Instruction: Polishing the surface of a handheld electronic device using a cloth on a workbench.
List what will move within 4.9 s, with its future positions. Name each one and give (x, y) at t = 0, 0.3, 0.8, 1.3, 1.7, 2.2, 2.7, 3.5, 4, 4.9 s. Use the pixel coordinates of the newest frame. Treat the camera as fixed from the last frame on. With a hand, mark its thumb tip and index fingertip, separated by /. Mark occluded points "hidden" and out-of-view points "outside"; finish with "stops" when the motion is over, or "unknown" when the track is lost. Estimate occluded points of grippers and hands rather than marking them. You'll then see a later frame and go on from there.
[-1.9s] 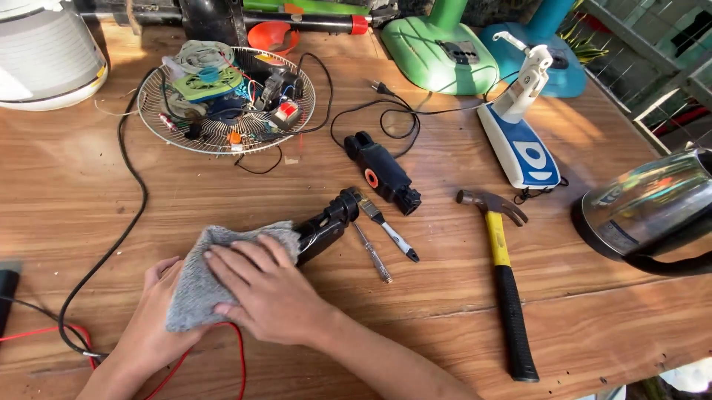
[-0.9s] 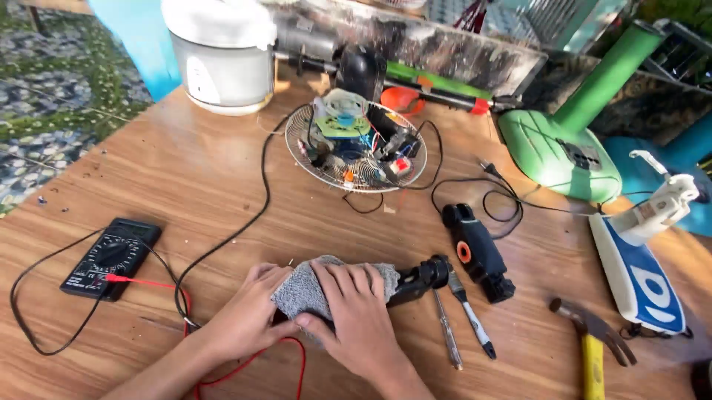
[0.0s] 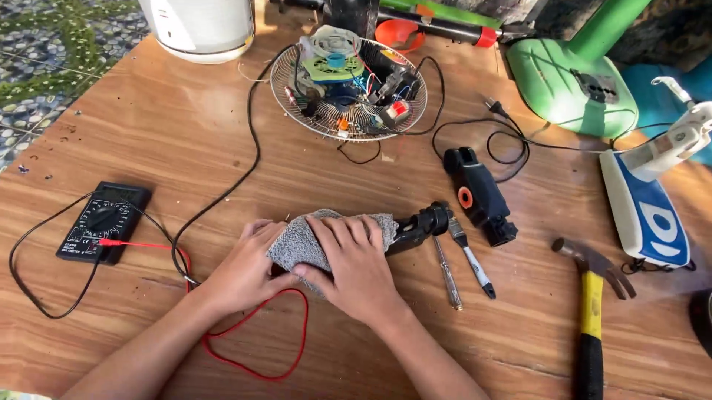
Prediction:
left hand: (301, 276)/(296, 249) (311, 284)/(299, 251) (309, 284)/(290, 254) (308, 282)/(289, 255) (308, 283)/(290, 252) (309, 284)/(288, 255) (311, 285)/(291, 252) (312, 286)/(293, 253) (304, 278)/(298, 242) (298, 282)/(301, 242)
right hand: (296, 269)/(310, 218) (310, 255)/(322, 222) (311, 260)/(326, 225) (315, 258)/(328, 223) (321, 245)/(331, 225) (319, 245)/(331, 226) (314, 251)/(328, 228) (310, 256)/(331, 227) (336, 244)/(331, 227) (288, 276)/(324, 234)

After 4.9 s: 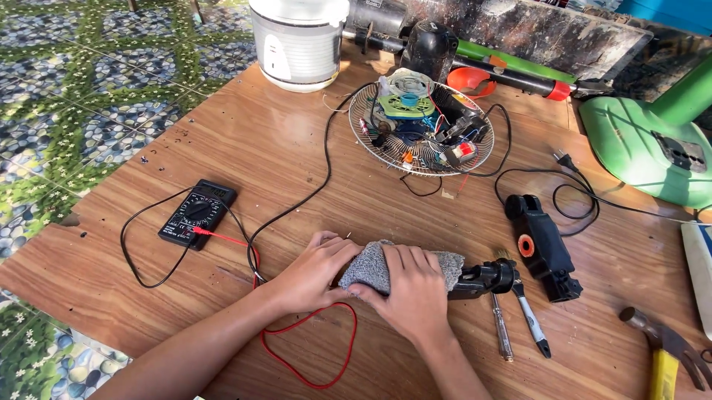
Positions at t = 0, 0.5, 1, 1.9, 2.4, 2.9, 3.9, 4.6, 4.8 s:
grey cloth: (395, 270) (406, 276) (404, 281) (401, 280) (413, 265) (414, 261) (372, 268) (368, 271) (403, 284)
left hand: (354, 296)/(365, 259) (364, 297)/(374, 256) (354, 292)/(370, 258) (355, 304)/(364, 259) (360, 295)/(363, 258) (358, 298)/(359, 261) (355, 296)/(345, 268) (345, 295)/(342, 269) (353, 303)/(358, 261)
right hand: (352, 287)/(387, 256) (373, 292)/(410, 257) (370, 364)/(389, 259) outside (389, 259)/(407, 248) (392, 262)/(406, 257) (350, 294)/(358, 256) (347, 296)/(354, 257) (381, 318)/(384, 275)

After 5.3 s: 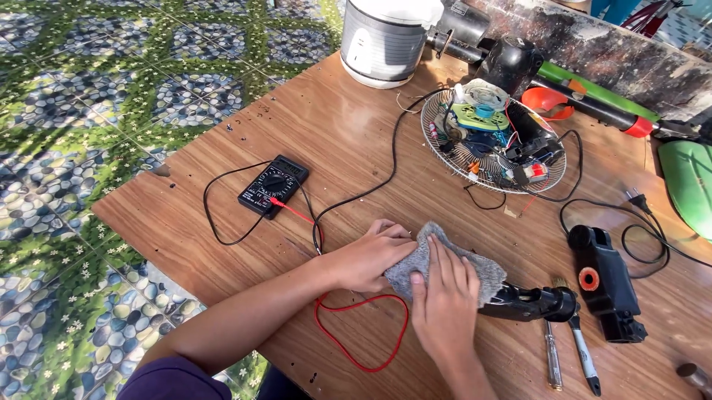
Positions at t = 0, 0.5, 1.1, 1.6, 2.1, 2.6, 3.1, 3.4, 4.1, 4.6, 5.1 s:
grey cloth: (443, 267) (477, 286) (460, 274) (485, 280) (482, 282) (446, 276) (473, 297) (473, 296) (491, 297) (494, 296) (487, 287)
left hand: (390, 281)/(403, 262) (410, 294)/(425, 255) (408, 287)/(419, 253) (416, 291)/(429, 257) (416, 293)/(430, 259) (414, 292)/(420, 263) (425, 304)/(434, 265) (421, 300)/(433, 265) (412, 294)/(424, 258) (419, 302)/(425, 263) (418, 297)/(421, 262)
right hand: (420, 275)/(430, 242) (454, 297)/(465, 262) (444, 281)/(444, 253) (465, 289)/(468, 259) (464, 291)/(458, 259) (435, 305)/(441, 260) (497, 292)/(473, 289) (425, 277)/(448, 258) (449, 289)/(475, 261) (451, 288)/(474, 260) (437, 288)/(464, 255)

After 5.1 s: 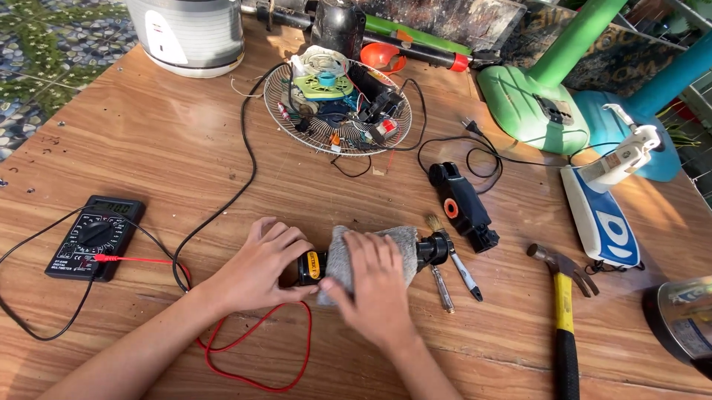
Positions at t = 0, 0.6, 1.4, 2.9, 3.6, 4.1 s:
grey cloth: (367, 260) (319, 263) (340, 256) (331, 271) (334, 269) (332, 263)
left hand: (313, 292)/(306, 256) (298, 289)/(310, 260) (296, 291)/(303, 257) (297, 289)/(305, 252) stops
right hand: (319, 283)/(341, 236) (276, 324)/(295, 249) (301, 298)/(318, 236) (295, 323)/(324, 247) (317, 291)/(345, 235) (289, 308)/(310, 244)

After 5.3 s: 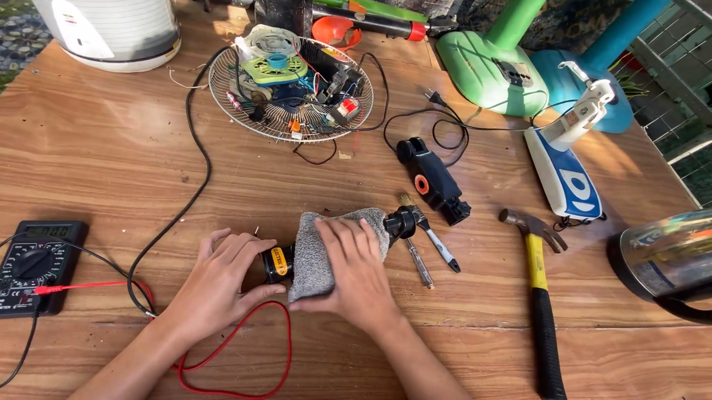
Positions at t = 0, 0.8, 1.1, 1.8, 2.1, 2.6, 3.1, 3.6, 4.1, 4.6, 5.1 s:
grey cloth: (334, 251) (347, 236) (319, 248) (343, 232) (343, 229) (309, 249) (340, 233) (298, 256) (347, 239) (346, 244) (348, 245)
black device with yellow label: (339, 244) (344, 243) (344, 242) (344, 240) (345, 237) (346, 243) (344, 242) (343, 248) (334, 249) (325, 245) (320, 248)
left hand: (284, 291)/(273, 245) (284, 285)/(274, 240) (287, 285)/(267, 247) (283, 283)/(275, 241) (285, 280)/(277, 237) (284, 280)/(268, 251) (284, 283)/(275, 242) (280, 285)/(264, 256) (279, 290)/(273, 247) (269, 284)/(264, 245) (260, 284)/(265, 252)
right hand: (286, 311)/(316, 220) (319, 272)/(317, 225) (305, 294)/(295, 243) (306, 274)/(311, 228) (313, 262)/(318, 229) (300, 292)/(294, 243) (312, 269)/(322, 222) (282, 301)/(281, 247) (320, 275)/(324, 227) (326, 280)/(327, 235) (327, 272)/(325, 235)

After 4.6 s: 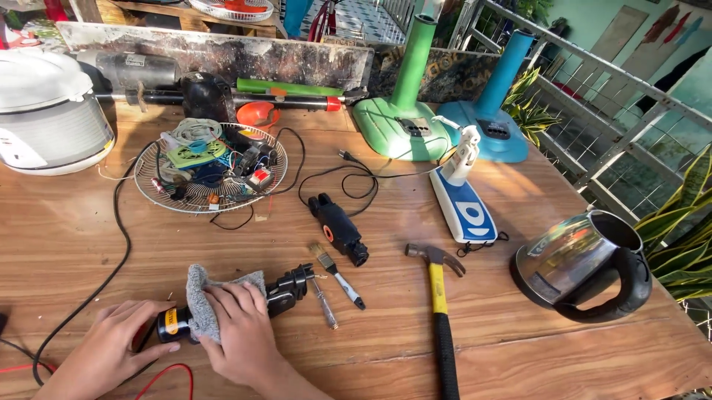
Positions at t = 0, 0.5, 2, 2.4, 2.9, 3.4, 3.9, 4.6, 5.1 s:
grey cloth: (220, 300) (220, 301) (224, 288) (221, 289) (223, 290) (171, 314) (225, 288) (180, 312) (184, 307)
right hand: (197, 335)/(204, 294) (195, 328)/(200, 295) (208, 310)/(220, 278) (204, 311)/(217, 279) (205, 312)/(217, 281) (153, 361)/(148, 310) (201, 313)/(218, 277) (158, 360)/(154, 308) (163, 346)/(166, 300)

